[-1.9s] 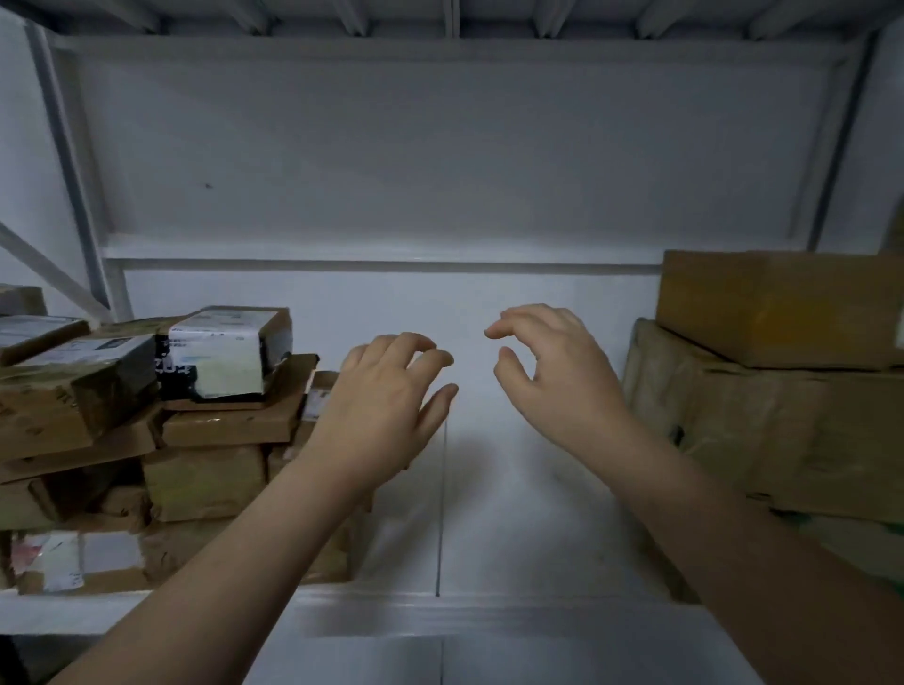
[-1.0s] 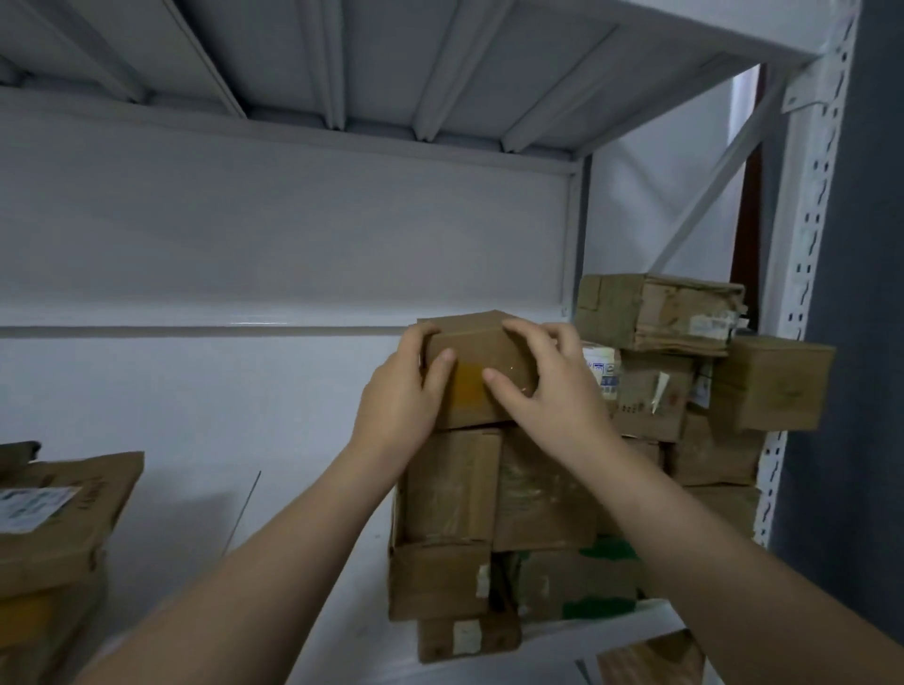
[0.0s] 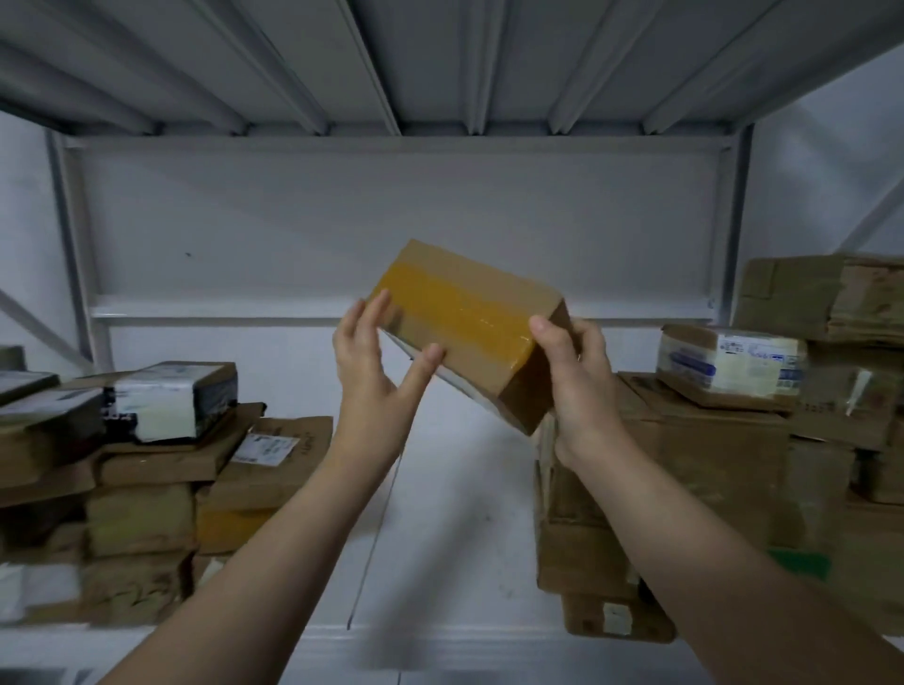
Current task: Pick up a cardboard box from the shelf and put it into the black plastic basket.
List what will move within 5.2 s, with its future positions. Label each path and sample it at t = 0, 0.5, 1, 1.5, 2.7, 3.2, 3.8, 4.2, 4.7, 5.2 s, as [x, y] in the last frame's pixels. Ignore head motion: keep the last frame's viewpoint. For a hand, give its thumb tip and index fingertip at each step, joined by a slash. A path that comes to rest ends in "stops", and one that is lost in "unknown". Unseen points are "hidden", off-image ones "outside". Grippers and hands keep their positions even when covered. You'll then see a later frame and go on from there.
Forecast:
cardboard box with yellow tape and white label: [473, 332] [349, 374] [346, 346] [348, 369] outside hidden hidden hidden hidden hidden
left hand: [441, 339]/[396, 285] [314, 347]/[290, 328] [366, 391]/[314, 327] [326, 402]/[318, 343] outside unknown
right hand: [529, 311]/[545, 317] [474, 318]/[469, 303] [402, 386]/[439, 384] [421, 397]/[433, 381] outside unknown

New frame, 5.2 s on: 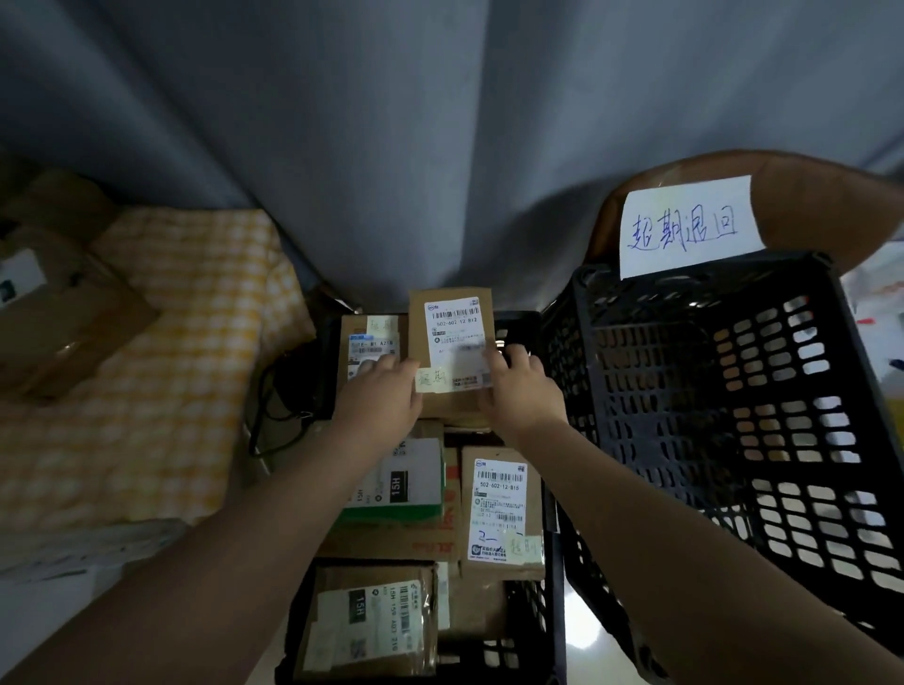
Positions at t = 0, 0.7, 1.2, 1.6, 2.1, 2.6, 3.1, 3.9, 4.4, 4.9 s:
cardboard box with yellow tape and white label: [453, 350] [467, 366] stops

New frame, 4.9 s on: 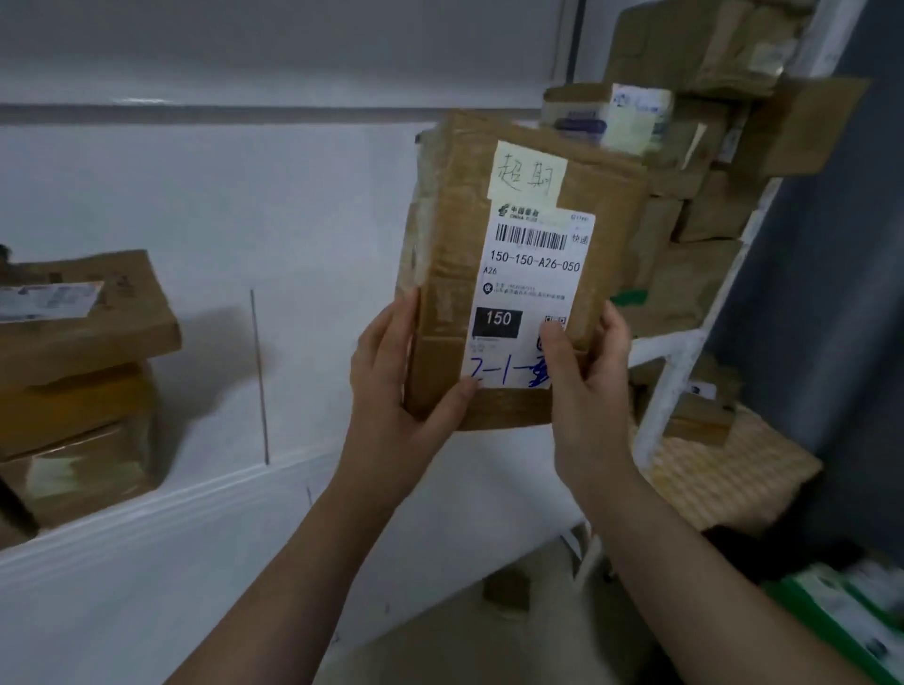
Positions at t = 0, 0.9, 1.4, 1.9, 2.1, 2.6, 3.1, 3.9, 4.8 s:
taped cardboard box marked 2-1 in blue: [516, 275] outside outside outside outside outside outside hidden hidden
cardboard box marked 4-3-37 in red: [472, 321] [472, 321] [472, 321] [472, 321] [472, 321] [472, 321] [472, 321] [472, 321] [455, 288]
left hand: [471, 376]/[410, 290] outside outside outside outside outside outside [495, 424]/[486, 385] [439, 326]/[434, 309]
right hand: [544, 325]/[582, 289] outside outside outside outside outside outside [587, 405]/[573, 361] [483, 330]/[504, 301]

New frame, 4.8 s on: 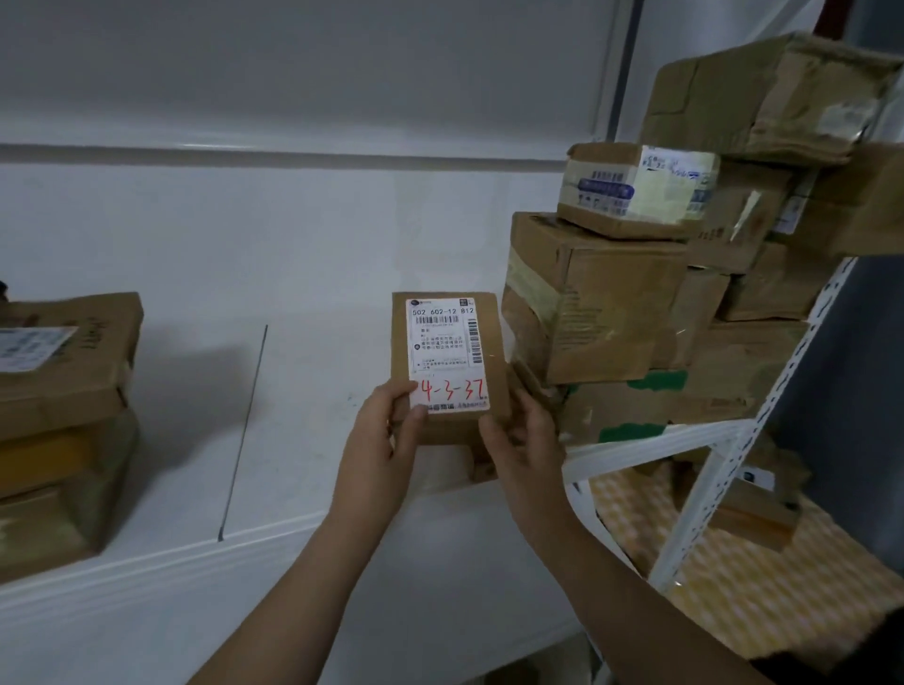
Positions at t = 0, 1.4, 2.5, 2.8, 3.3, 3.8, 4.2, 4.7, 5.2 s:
cardboard box marked 4-3-37 in red: [448, 363] [257, 454] [173, 473] stops
flat cardboard box with black printed panel: [484, 463] [484, 463] [484, 463] [484, 463] [501, 430] [465, 447] [448, 426] [436, 441] [398, 464]
left hand: [423, 406]/[419, 386] [217, 484]/[213, 450] [270, 506]/[281, 483] [405, 484]/[410, 463] [443, 508]/[445, 482] [401, 486]/[349, 423] [370, 456]/[352, 402] [332, 414]/[311, 398] [258, 439]/[244, 414]
right hand: [474, 415]/[506, 380] [296, 485]/[303, 409] [342, 483]/[354, 413] [470, 473]/[493, 415] [510, 520]/[506, 470] [530, 468]/[526, 431] [553, 457]/[541, 421] [551, 435]/[562, 379] [472, 434]/[474, 417]

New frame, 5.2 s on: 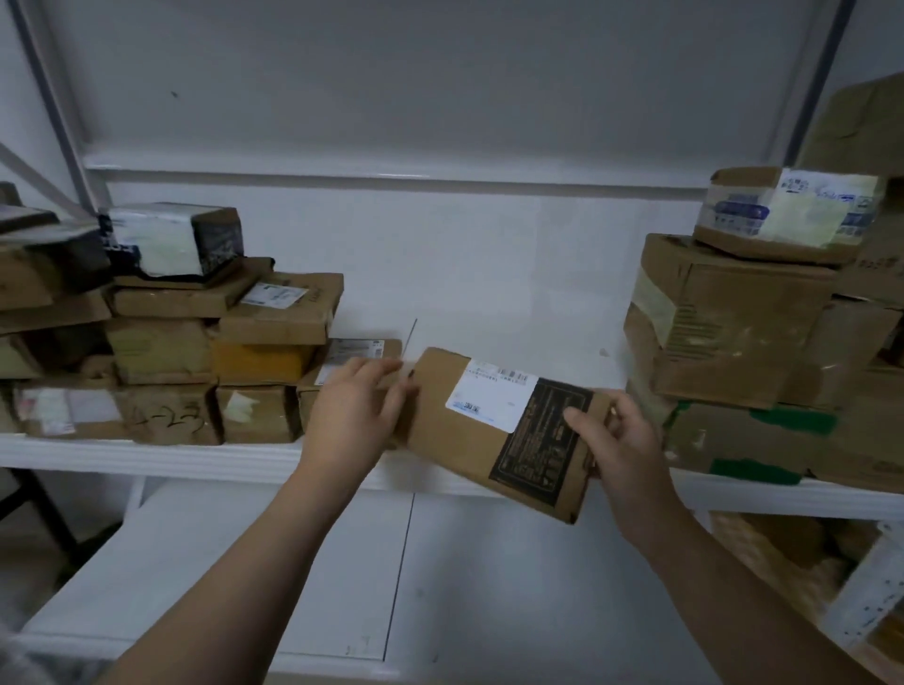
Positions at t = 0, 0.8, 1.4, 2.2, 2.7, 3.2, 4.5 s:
flat cardboard box with black printed panel: [501, 431] [361, 344] [356, 357] [366, 352] stops
small cardboard box with blue and white tape: [788, 215] [788, 215] [788, 215] [788, 215] [773, 231] [769, 158] [548, 245]
left hand: [406, 373]/[400, 357] [290, 340]/[302, 306] [294, 344]/[295, 314] [603, 268]/[613, 226] [813, 210]/[772, 123] [794, 150]/[782, 147] [507, 260]/[495, 192]
right hand: [567, 410]/[571, 397] [367, 332]/[404, 325] [360, 347]/[377, 338] [716, 266]/[720, 241] [857, 235]/outside [848, 181]/[868, 176] [566, 211]/[585, 214]

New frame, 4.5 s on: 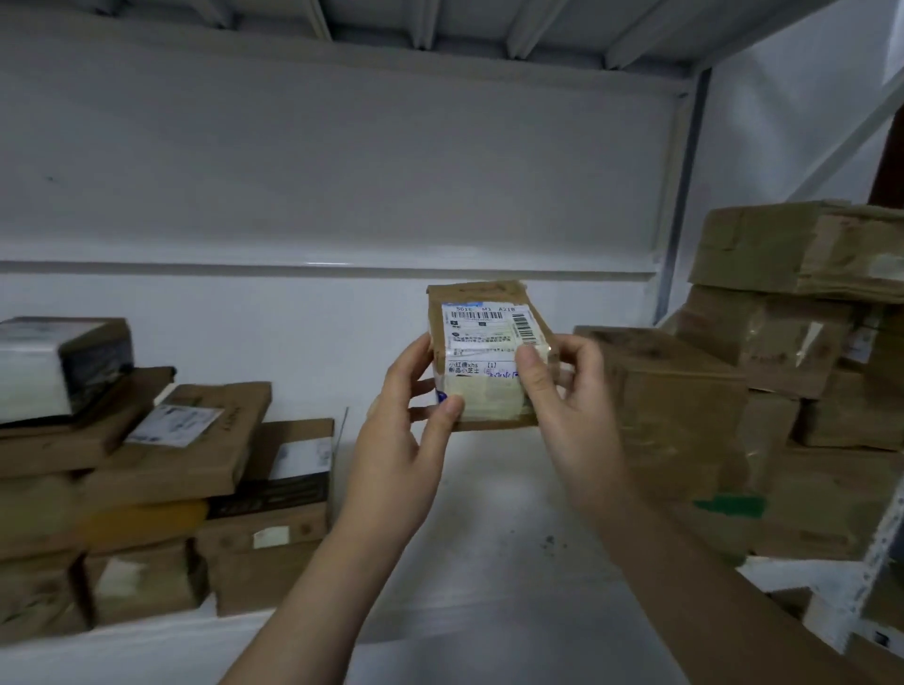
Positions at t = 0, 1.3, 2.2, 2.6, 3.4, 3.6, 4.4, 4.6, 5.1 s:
small cardboard box with blue and white tape: [490, 353] [192, 391] hidden hidden [212, 404] stops
taped cardboard box marked 2-2 in blue: [664, 410] hidden [649, 411] [633, 406] [511, 506] [510, 516] [488, 487] [486, 473] [486, 473]
left hand: [457, 393]/[442, 331] [153, 395]/[164, 353] [621, 426]/[609, 368] [669, 396]/[633, 355] [487, 506]/[478, 491] [474, 515]/[467, 493] [490, 526]/[473, 494] [481, 576]/[468, 519] [482, 579]/[462, 505]
right hand: [516, 348]/[532, 342] [205, 403]/[237, 332] [702, 423]/[716, 383] [720, 409]/[746, 356] [544, 539]/[519, 527] [570, 529]/[586, 484] [545, 545]/[557, 489] [556, 547]/[574, 468] [558, 552]/[570, 471]

